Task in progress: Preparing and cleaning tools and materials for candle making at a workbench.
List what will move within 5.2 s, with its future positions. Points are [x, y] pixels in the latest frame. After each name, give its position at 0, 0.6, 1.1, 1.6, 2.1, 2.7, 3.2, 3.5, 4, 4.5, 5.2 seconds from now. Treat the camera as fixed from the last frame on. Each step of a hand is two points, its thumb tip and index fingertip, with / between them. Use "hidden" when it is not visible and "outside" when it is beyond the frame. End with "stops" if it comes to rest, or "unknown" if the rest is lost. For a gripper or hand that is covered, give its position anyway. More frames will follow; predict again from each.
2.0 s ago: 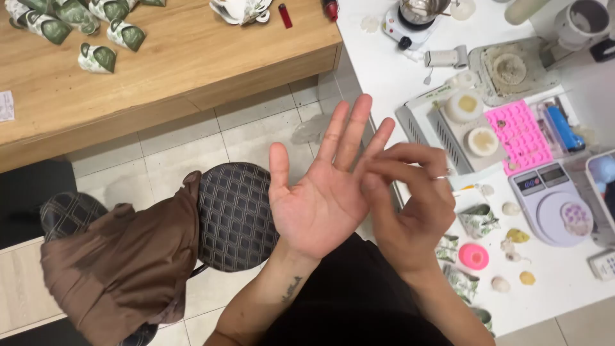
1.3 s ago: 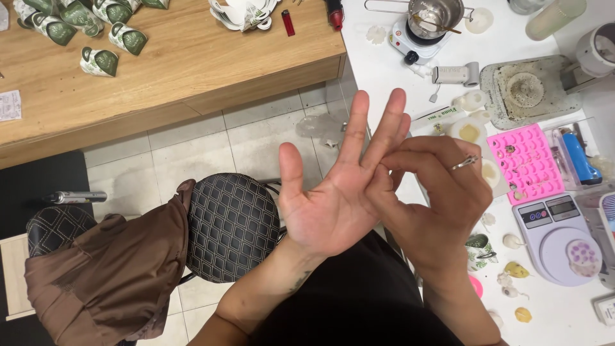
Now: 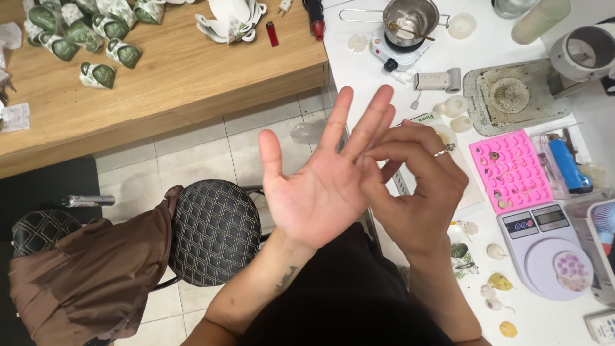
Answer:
left hand: [258, 125]/[353, 85] [247, 95]/[346, 55] [216, 78]/[306, 23] [195, 86]/[278, 17] [202, 114]/[272, 30] [212, 134]/[273, 42] [199, 117]/[275, 34] [214, 121]/[278, 37] [202, 102]/[286, 27] [214, 116]/[286, 32] [207, 112]/[289, 36]
right hand: [370, 162]/[379, 153] [354, 134]/[361, 128] [321, 94]/[322, 83] [316, 86]/[320, 82] [317, 103]/[320, 99] [319, 114]/[327, 109] [319, 106]/[323, 102] [317, 109]/[327, 101] [319, 105]/[321, 94] [319, 110]/[329, 99] [320, 112]/[322, 101]

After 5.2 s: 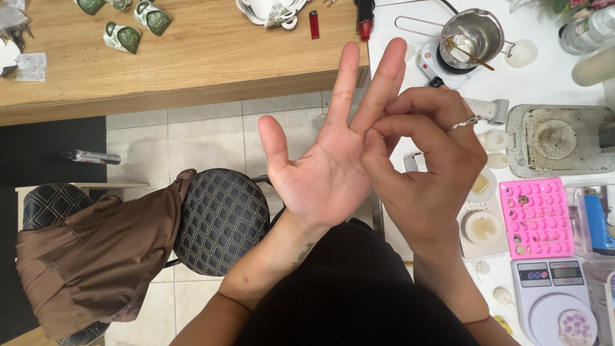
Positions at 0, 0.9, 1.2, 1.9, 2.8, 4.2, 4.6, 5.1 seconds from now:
left hand: [251, 115]/[354, 46] [238, 106]/[354, 61] [236, 115]/[349, 49] [282, 145]/[378, 65] outside outside outside outside
right hand: [371, 138]/[377, 128] [368, 149]/[366, 137] [374, 143]/[379, 139] [400, 149]/[415, 141] [423, 62]/[437, 57] outside outside outside

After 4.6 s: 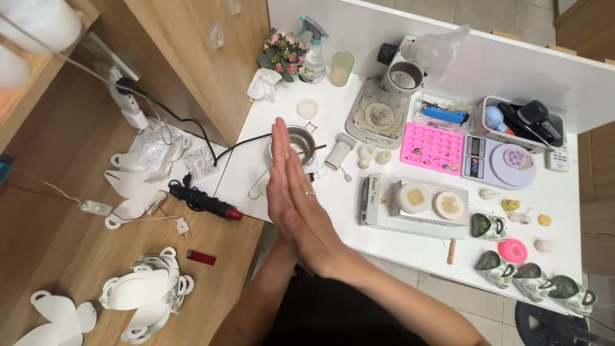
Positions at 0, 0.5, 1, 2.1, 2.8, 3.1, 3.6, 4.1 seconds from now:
left hand: [302, 187]/[300, 136] [312, 144]/[302, 87] [285, 142]/[328, 203] [292, 217]/[320, 261] [329, 268]/[336, 253] [324, 320]/[328, 305] [365, 295]/[359, 266] [364, 284]/[358, 244]
right hand: [289, 210]/[291, 156] [317, 188]/[322, 130] [322, 234]/[307, 159] [307, 303]/[293, 205] [358, 260]/[347, 225] [295, 299]/[283, 245] [309, 234]/[298, 221] [321, 289]/[309, 260]

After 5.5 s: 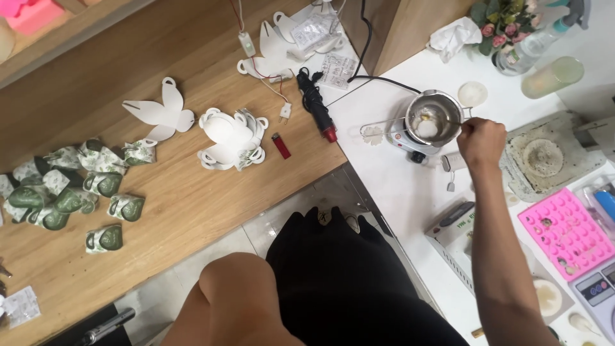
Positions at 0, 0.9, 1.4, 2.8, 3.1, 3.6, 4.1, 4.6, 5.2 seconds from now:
gold metal spoon: [444, 120] [431, 119] [439, 121] [443, 122] [441, 117] [433, 114] [436, 105] [432, 117] [437, 113]
right hand: [467, 128]/[462, 124] [445, 120]/[445, 114] [453, 113]/[450, 113] [467, 122]/[461, 119] [451, 119]/[448, 116] [443, 112]/[441, 112] [441, 108]/[438, 106] [443, 114]/[440, 111] [443, 113]/[441, 110]

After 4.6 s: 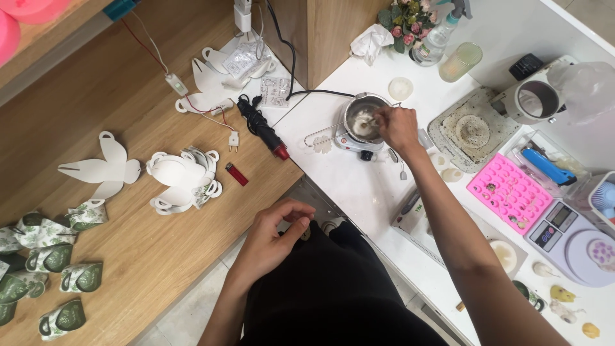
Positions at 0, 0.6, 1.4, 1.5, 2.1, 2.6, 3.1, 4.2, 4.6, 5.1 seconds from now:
gold metal spoon: [371, 121] [374, 117] [383, 119] [381, 117] [382, 112] [379, 126] [378, 125] [371, 121] [372, 122] [373, 127]

